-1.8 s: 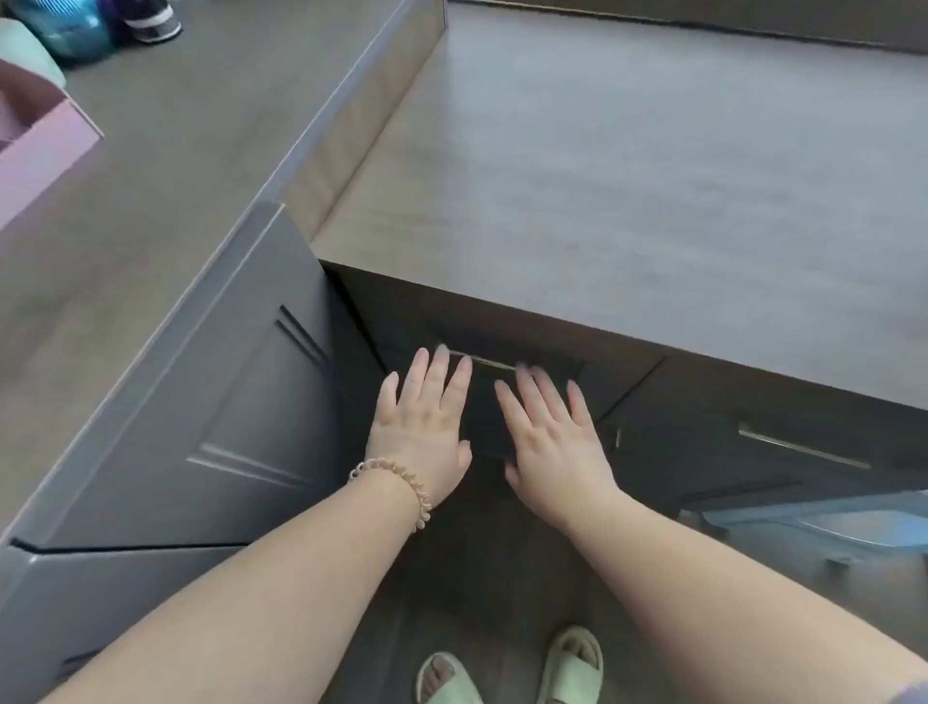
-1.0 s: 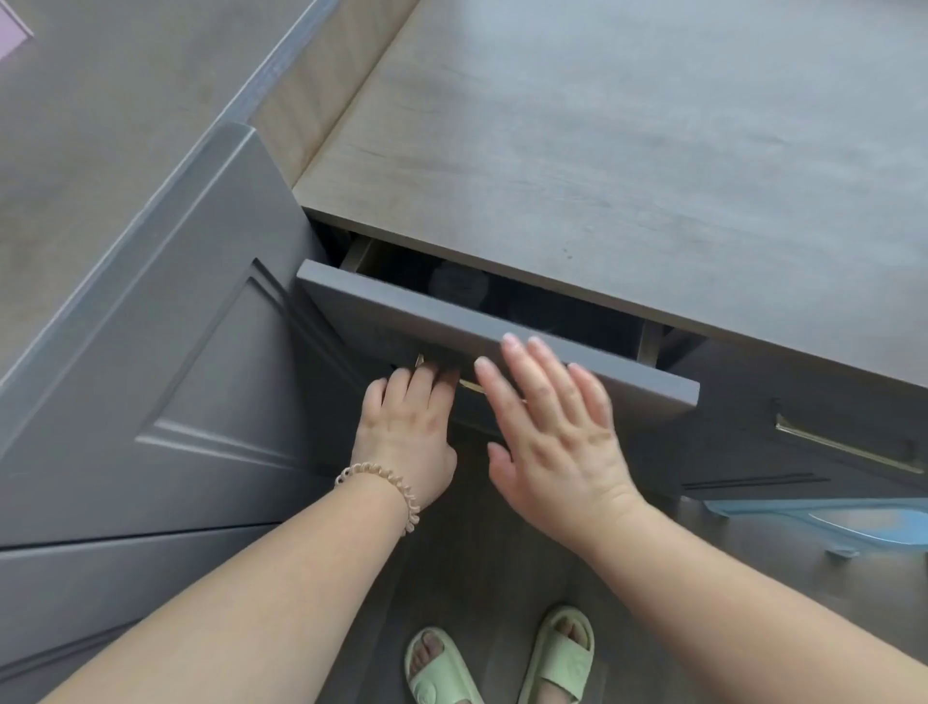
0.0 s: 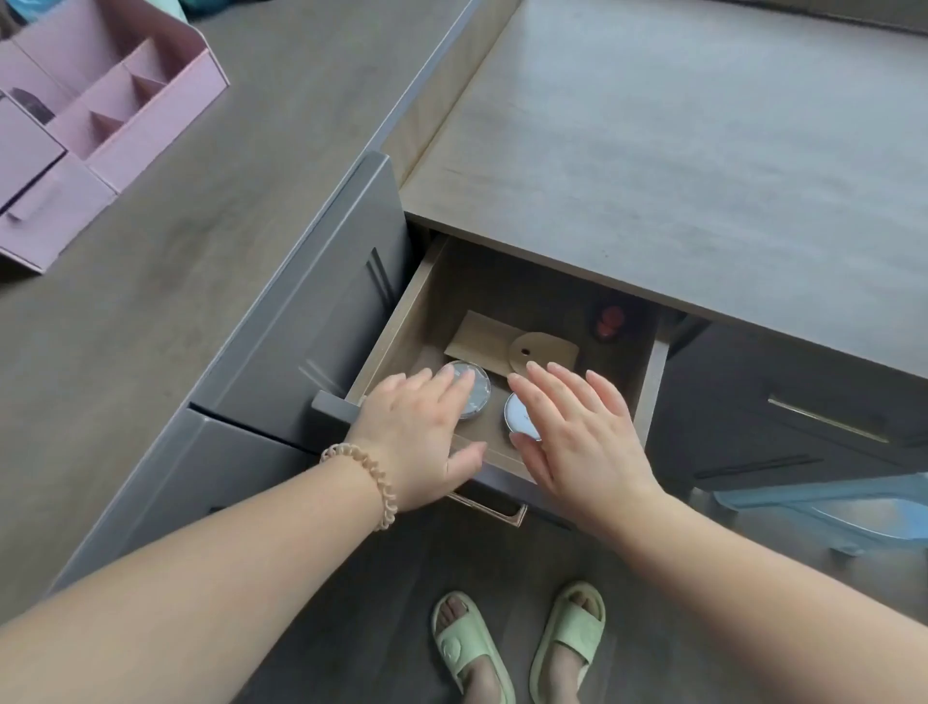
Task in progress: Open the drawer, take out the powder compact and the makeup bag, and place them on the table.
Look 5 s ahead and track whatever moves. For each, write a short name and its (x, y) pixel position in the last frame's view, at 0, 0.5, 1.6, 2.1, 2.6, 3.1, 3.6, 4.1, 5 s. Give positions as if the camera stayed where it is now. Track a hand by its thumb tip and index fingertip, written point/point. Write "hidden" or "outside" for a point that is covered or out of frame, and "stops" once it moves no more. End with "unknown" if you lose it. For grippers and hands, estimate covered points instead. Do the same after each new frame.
round compact with patterned lid: (464, 389) hidden (569, 173) (605, 171) (596, 167) stops
smooth silver round compact: (528, 415) (528, 415) (645, 167) (624, 134) stops
beige makeup pouch: (510, 348) (510, 348) (510, 348) (510, 348) (510, 348) (505, 348) (496, 375) (581, 224) (696, 160)
left hand: (488, 432)/(476, 357) (471, 405)/(472, 344) (598, 189)/(561, 112) (633, 175)/(588, 123) (559, 198)/(512, 138) (477, 368)/(442, 317) (478, 388)/(454, 330) (545, 225)/(532, 246) (618, 176)/(604, 167)
right hand: (514, 433)/(516, 381) (530, 431)/(503, 384) (647, 203)/(642, 118) (629, 155)/(611, 92) (632, 167)/(601, 140) (528, 381)/(510, 332) (524, 401)/(502, 359) (613, 222)/(606, 211) (684, 172)/(669, 148)

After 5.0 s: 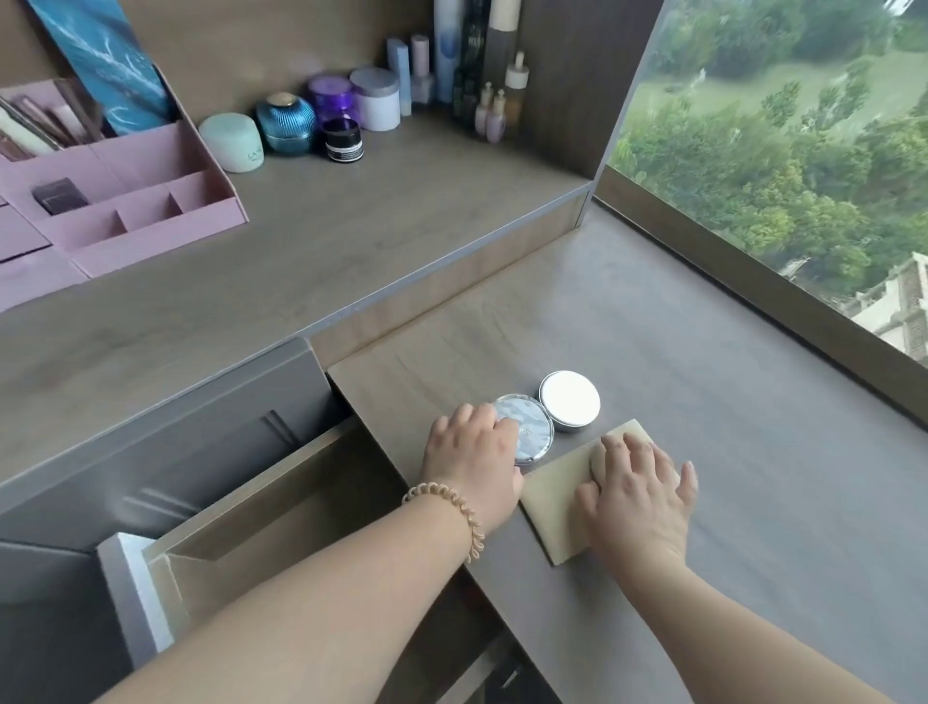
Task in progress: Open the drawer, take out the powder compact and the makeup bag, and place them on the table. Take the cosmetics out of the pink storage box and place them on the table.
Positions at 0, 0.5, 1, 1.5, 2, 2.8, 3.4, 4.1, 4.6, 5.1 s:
small pink organizer drawer: (36, 279) (36, 279) (36, 279) (14, 286) (21, 305) (23, 318) stops
pink lip gloss tube: hidden hidden hidden hidden hidden outside (1, 310) (120, 289) (590, 329) (658, 378)
lip gloss cap with applicator: hidden hidden hidden hidden hidden outside (19, 293) (102, 287) hidden hidden
black and silver lipstick: hidden hidden hidden hidden outside outside (2, 282) (54, 257) (497, 341) (557, 342)
black lipstick cap: hidden hidden hidden hidden hidden hidden hidden (22, 268) (486, 335) (562, 335)
left hand: (516, 460)/(510, 442) (334, 383)/(320, 314) outside outside outside outside outside (46, 269)/(51, 225) (496, 344)/(499, 330) (549, 342)/(559, 326)
right hand: (598, 481)/(602, 444) (377, 379)/(375, 323) (39, 342)/outside (17, 321)/outside (51, 332)/(18, 302) outside/(23, 302) outside/(91, 295) (170, 308)/(180, 303) (594, 334)/(599, 315) (655, 376)/(656, 356)

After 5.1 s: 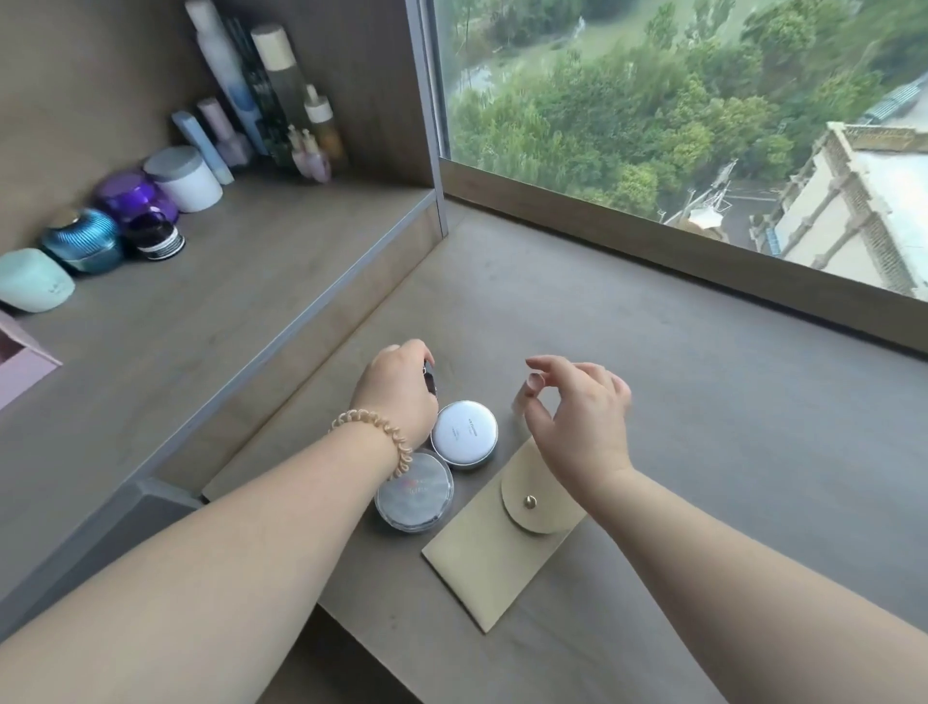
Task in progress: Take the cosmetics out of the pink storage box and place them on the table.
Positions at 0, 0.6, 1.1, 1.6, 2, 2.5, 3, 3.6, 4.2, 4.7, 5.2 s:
pink lip gloss tube: (528, 393) (504, 394) stops
black and silver lipstick: (429, 380) (426, 399) stops
black lipstick cap: (429, 373) (424, 389) stops
slim bronze makeup pencil: hidden hidden hidden hidden hidden hidden hidden hidden hidden outside (8, 416)
slim dark brown makeup pencil: hidden hidden hidden hidden hidden hidden hidden hidden hidden outside (56, 398)
left hand: (418, 385)/(427, 362) (425, 408)/(428, 370) (410, 420)/(402, 359) (259, 414)/(238, 336) outside outside outside outside outside outside (66, 438)/(59, 460)
right hand: (534, 385)/(529, 364) (508, 389)/(501, 384) (507, 385)/(509, 362) (313, 396)/(313, 319) (63, 421)/(13, 342) outside outside outside outside outside (58, 340)/(40, 329)

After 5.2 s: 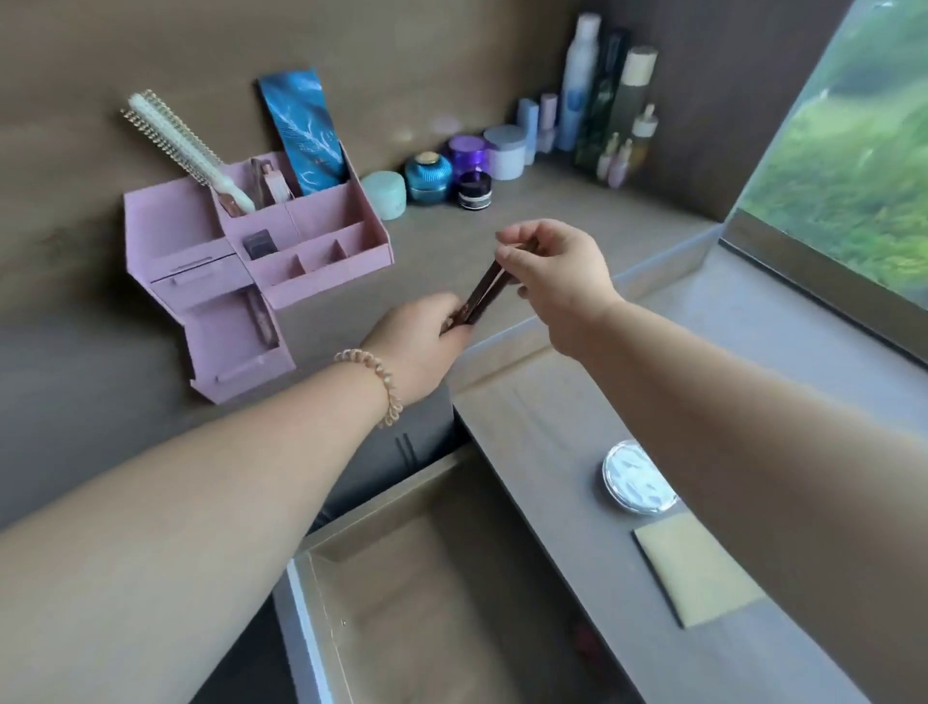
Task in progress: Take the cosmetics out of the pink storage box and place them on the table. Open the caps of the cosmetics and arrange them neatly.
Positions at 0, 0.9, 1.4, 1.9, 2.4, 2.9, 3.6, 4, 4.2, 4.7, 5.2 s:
pink lip gloss tube: (767, 447) (767, 447) (767, 447) (797, 434) (752, 504) (726, 555) (740, 559) (778, 557) (810, 601) (847, 631) (844, 631)
lip gloss cap with applicator: hidden hidden hidden hidden hidden (772, 567) (778, 578) (899, 632) (927, 666) (886, 643) (878, 638)
slim bronze makeup pencil: (486, 293) (622, 454) (644, 442) (604, 445) stops
slim dark brown makeup pencil: (477, 292) (620, 439) (627, 432) (642, 443) (665, 459) stops
left hand: (470, 322)/(459, 335) (596, 466)/(585, 459) (615, 448)/(609, 423) (701, 463)/(703, 420) (764, 521)/(726, 518) (764, 581)/(712, 585) (790, 563)/(744, 593) (802, 563)/(769, 579) (828, 634)/(823, 613) (856, 645)/(859, 634) (867, 656)/(850, 603)
right hand: (500, 252)/(501, 241) (696, 552)/(697, 515) (779, 467)/(797, 451) (798, 420)/(799, 423) (782, 460)/(785, 499) (764, 492)/(753, 552) (757, 541)/(745, 592) (871, 645)/(880, 625) (899, 665)/(924, 669) (880, 647)/(883, 641) outside

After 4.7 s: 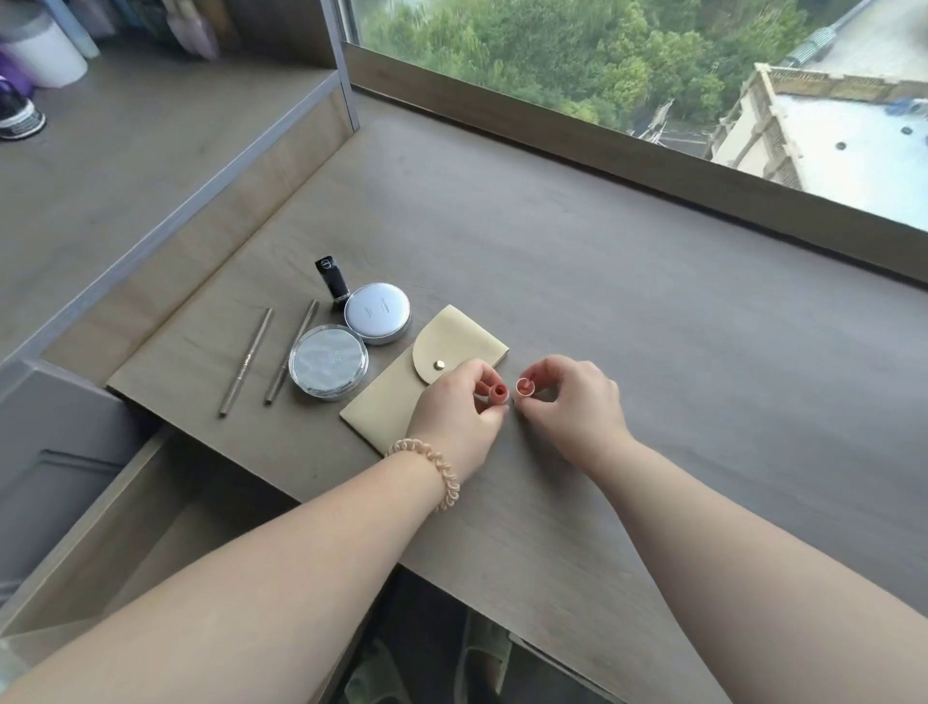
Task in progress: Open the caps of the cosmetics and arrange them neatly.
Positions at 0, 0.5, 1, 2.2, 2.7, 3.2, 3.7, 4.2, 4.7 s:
black and silver lipstick: (334, 283) (334, 283) (334, 283) (226, 318) (209, 347) (252, 400) (459, 423) (521, 425) (515, 430)
black lipstick cap: (329, 271) (329, 271) (329, 271) (206, 299) (185, 320) (13, 192) (346, 385) (484, 429) (479, 433)
left hand: (504, 402)/(501, 393) (509, 406)/(494, 373) (337, 362)/(331, 350) (207, 321)/(198, 299) (186, 323)/(175, 344) outside (344, 403)/(343, 387) (492, 440)/(490, 425) (497, 442)/(476, 398)
right hand: (524, 392)/(522, 387) (518, 438)/(520, 327) (346, 289)/(343, 254) (162, 340)/(200, 306) (137, 364)/(167, 395) (203, 398)/(190, 434) (417, 437)/(431, 434) (499, 441)/(513, 436) (519, 442)/(544, 414)

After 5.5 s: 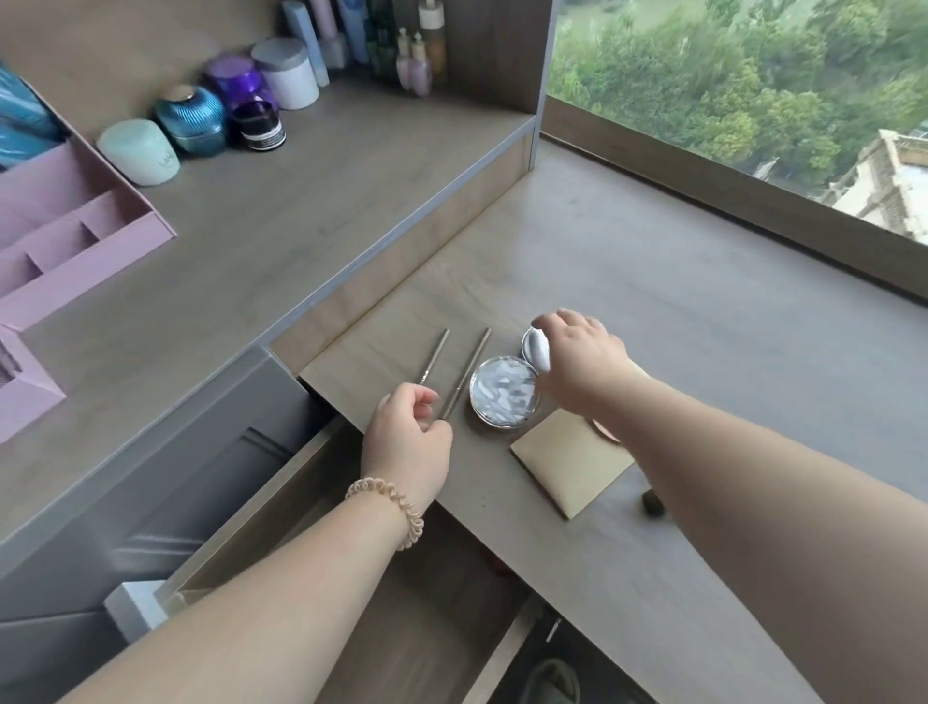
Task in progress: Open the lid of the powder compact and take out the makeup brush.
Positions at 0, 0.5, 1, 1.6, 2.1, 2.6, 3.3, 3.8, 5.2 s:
round compact with patterned lid: (505, 392) (505, 392) (505, 392) (505, 392) (505, 392) (505, 392) (505, 392) (505, 392) (549, 388)
smooth silver round compact: (550, 348) (504, 316) (522, 386) (631, 372) (733, 419) (802, 466) (781, 545) (733, 553) (733, 553)
left hand: (433, 422)/(438, 397) (473, 333)/(459, 331) (535, 395)/(543, 343) (660, 381)/(657, 328) (758, 416)/(763, 354) (811, 506)/(869, 463) (801, 590)/(798, 576) (720, 576)/(691, 549) (575, 381)/(574, 360)
right hand: (544, 361)/(538, 326) (500, 351)/(489, 284) (532, 401)/(502, 347) (655, 379)/(633, 320) (797, 425)/(761, 382) outside (874, 490)/(838, 511) (843, 495)/(842, 476) (547, 360)/(531, 358)

